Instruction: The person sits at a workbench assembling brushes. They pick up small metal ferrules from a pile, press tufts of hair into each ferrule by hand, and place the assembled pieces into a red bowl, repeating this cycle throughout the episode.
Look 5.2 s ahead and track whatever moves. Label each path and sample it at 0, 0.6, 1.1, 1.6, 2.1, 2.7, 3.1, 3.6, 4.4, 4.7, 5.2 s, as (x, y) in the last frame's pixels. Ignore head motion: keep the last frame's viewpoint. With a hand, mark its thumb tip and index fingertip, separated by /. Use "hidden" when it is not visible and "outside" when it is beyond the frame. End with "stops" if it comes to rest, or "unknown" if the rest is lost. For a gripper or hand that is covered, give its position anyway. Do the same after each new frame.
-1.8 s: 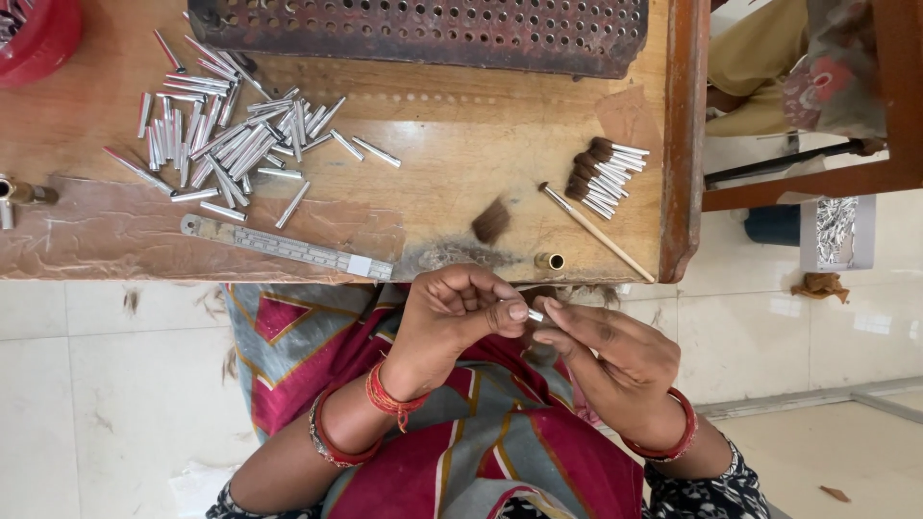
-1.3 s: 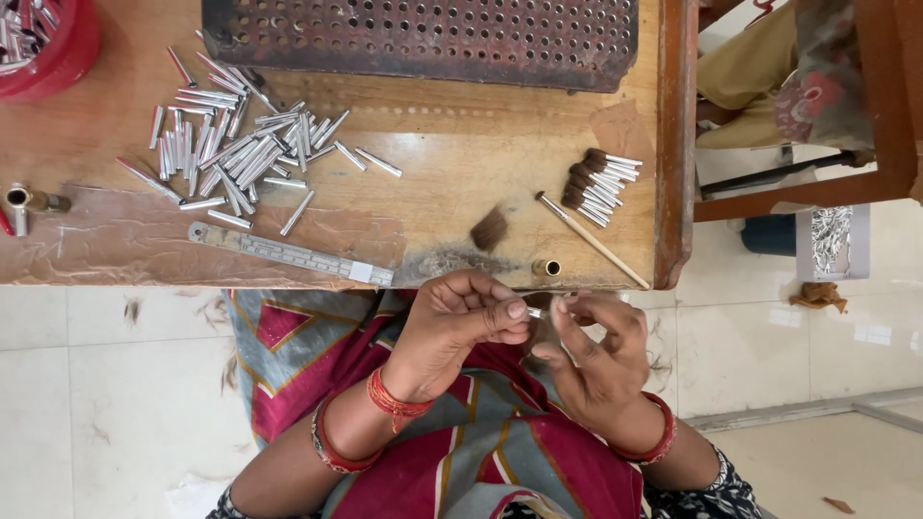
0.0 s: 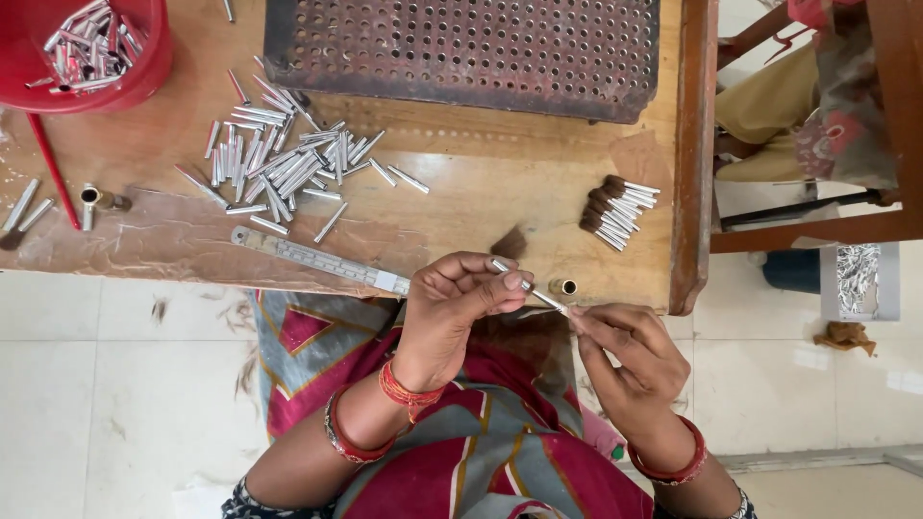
silver ferrule with brown hair: (511, 275) (513, 268) (543, 313) (550, 314) (537, 318) (469, 311) (446, 305) (442, 308) hidden hidden hidden
wooden stick tool: (577, 316) (612, 279) (619, 264) stops
steel ruler: (323, 261) (323, 261) (323, 261) (323, 261) (323, 261) (341, 266) (348, 265) (351, 264) (328, 264) stops
brass cylinder mould: (562, 287) (562, 287) (562, 287) (562, 287) (562, 287) (562, 287) (562, 287) (562, 287) (562, 287) (582, 282) hidden
left hand: (505, 280)/(509, 264) (508, 283)/(509, 264) (539, 328)/(542, 311) (547, 332)/(545, 314) (520, 343)/(519, 323) (393, 311)/(387, 279) (397, 315)/(394, 283) (400, 315)/(398, 283) (514, 245)/(513, 225) (519, 266)/(531, 254) (525, 279)/(535, 255)
right hand: (580, 329)/(581, 311) (610, 291)/(611, 275) (554, 320)/(555, 305) (562, 311)/(567, 307) (543, 335)/(549, 327) (481, 324)/(475, 305) (461, 317)/(451, 300) (456, 320)/(447, 303) (585, 295)/(594, 262) (575, 298)/(578, 272) (546, 308)/(541, 299)

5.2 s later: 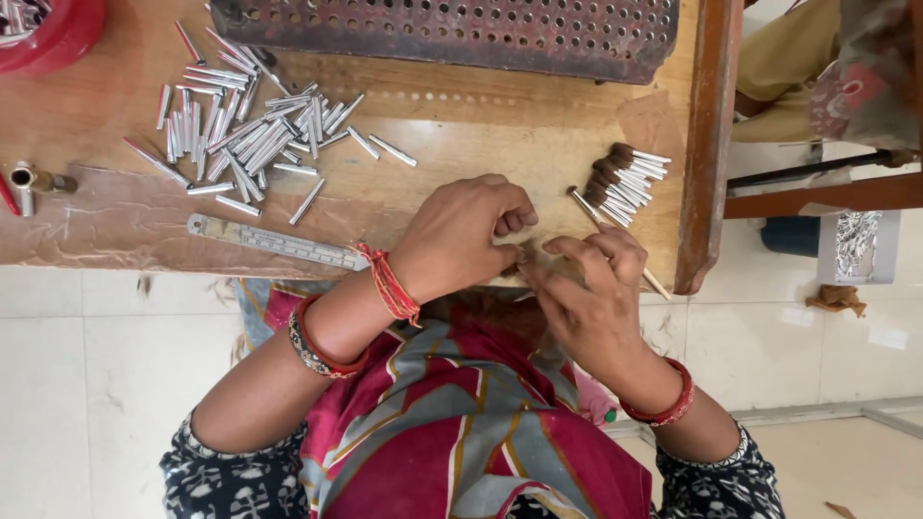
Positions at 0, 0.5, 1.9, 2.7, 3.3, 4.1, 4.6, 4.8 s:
small tuft of brown hair: (525, 254) hidden (526, 297) (594, 274) (580, 259) hidden hidden hidden
left hand: (512, 250)/(523, 223) (523, 257)/(522, 228) (512, 309)/(515, 301) (564, 270)/(561, 236) (552, 267)/(577, 242) (556, 278)/(576, 225) (566, 277)/(554, 241) (563, 272)/(557, 245)
right hand: (535, 280)/(531, 272) (538, 282)/(534, 272) (534, 325)/(537, 302) (610, 272)/(610, 267) (591, 270)/(591, 248) (572, 276)/(587, 248) (571, 273)/(576, 246) (572, 272)/(574, 244)

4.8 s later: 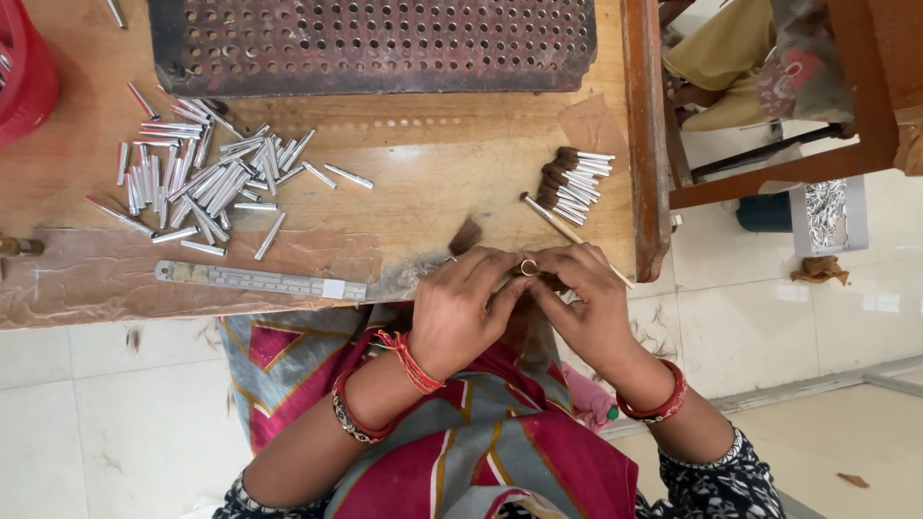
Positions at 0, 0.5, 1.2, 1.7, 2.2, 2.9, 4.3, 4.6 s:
small tuft of brown hair: hidden hidden (532, 300) (527, 313) (512, 324) (501, 328) (520, 329) (518, 332)
left hand: (524, 285)/(515, 260) (515, 280)/(511, 263) (513, 308)/(521, 297) (508, 319)/(517, 324) (504, 328)/(502, 330) (461, 326)/(465, 321) (478, 317)/(480, 303) (480, 316)/(482, 307)
right hand: (537, 284)/(535, 257) (526, 280)/(526, 251) (547, 296)/(544, 287) (551, 318)/(546, 310) (521, 346)/(519, 307) (520, 339)/(512, 325) (530, 333)/(531, 318) (524, 337)/(528, 320)

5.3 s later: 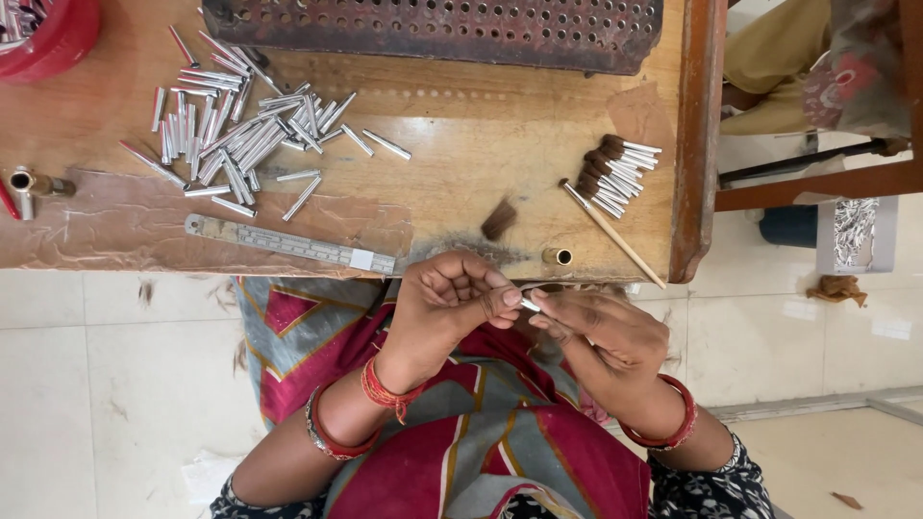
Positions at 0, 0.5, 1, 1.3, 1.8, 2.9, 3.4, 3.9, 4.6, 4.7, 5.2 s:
wooden stick tool: (613, 234) (613, 234) (613, 234) (613, 234) (613, 234) (572, 299) (569, 292) (602, 229) stops
silver ferrule: (528, 304) (533, 309) (536, 308) (540, 302) (539, 301) (496, 249) (502, 245) (531, 280) (538, 290) (538, 290) (527, 292)
left hand: (506, 293)/(502, 282) (513, 303)/(508, 288) (515, 305)/(512, 293) (513, 297)/(514, 289) (510, 294)/(512, 286) (491, 252)/(495, 235) (498, 254)/(495, 236) (521, 293)/(520, 272) (535, 309)/(534, 288) (535, 309)/(535, 288) (515, 320)/(508, 290)
right hand: (548, 319)/(543, 293) (546, 340)/(566, 275) (562, 330)/(561, 299) (554, 332)/(572, 294) (542, 326)/(560, 284) (578, 307)/(578, 289) (579, 295)/(579, 280) (556, 283)/(557, 260) (553, 284)/(558, 280) (553, 284)/(558, 281) (534, 304)/(538, 293)

